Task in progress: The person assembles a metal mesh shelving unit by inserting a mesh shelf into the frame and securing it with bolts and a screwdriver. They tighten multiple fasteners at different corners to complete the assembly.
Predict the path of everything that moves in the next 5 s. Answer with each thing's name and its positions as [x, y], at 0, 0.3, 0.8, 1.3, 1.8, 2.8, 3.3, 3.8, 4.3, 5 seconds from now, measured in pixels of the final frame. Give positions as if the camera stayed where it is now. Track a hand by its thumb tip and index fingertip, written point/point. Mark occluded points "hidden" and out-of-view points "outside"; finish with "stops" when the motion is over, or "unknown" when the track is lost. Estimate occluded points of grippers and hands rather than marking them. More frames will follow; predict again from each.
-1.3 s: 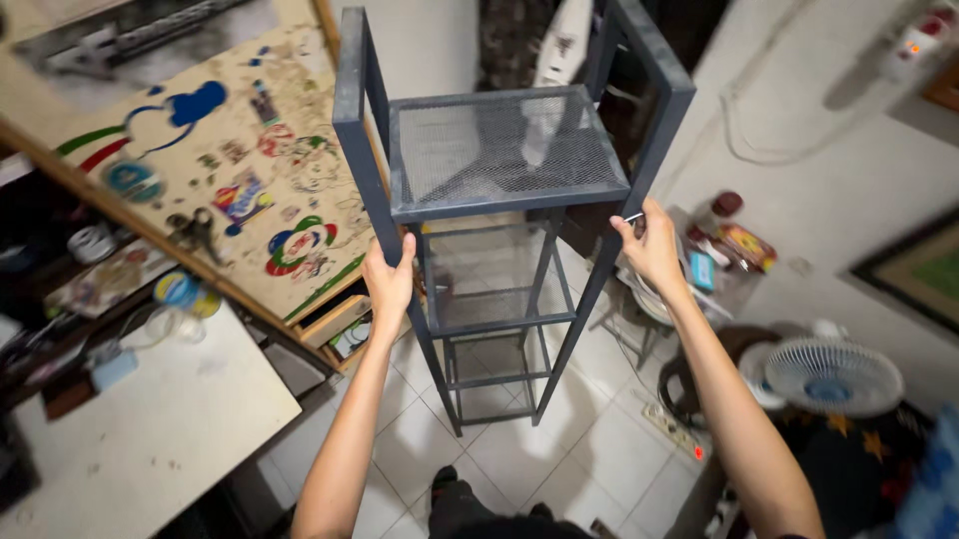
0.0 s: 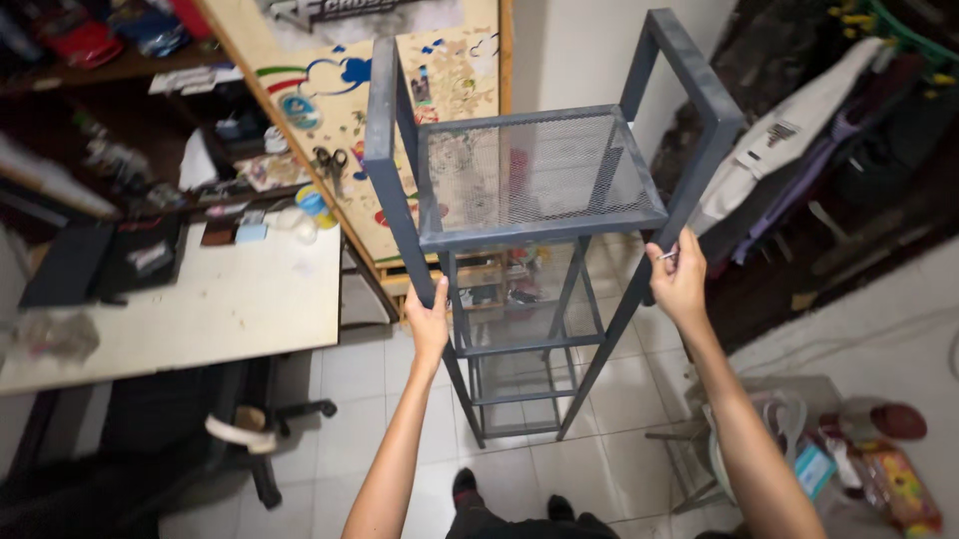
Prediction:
red-handled screwdriver: [671, 256] [666, 257] [647, 325] [602, 359] [613, 373] [616, 378] [618, 380] [620, 394] [618, 405] [625, 402]
left hand: [444, 280]/[441, 286] [462, 351]/[428, 328] [463, 390]/[461, 378] [426, 361]/[446, 334] [422, 366]/[452, 333] [431, 377]/[473, 327] [434, 402]/[474, 363] [438, 410]/[476, 375] [442, 425]/[480, 391] unknown
right hand: [648, 244]/[661, 236] [643, 241]/[663, 246] [666, 274]/[648, 269] [645, 297]/[605, 282] [666, 316]/[628, 290] unknown

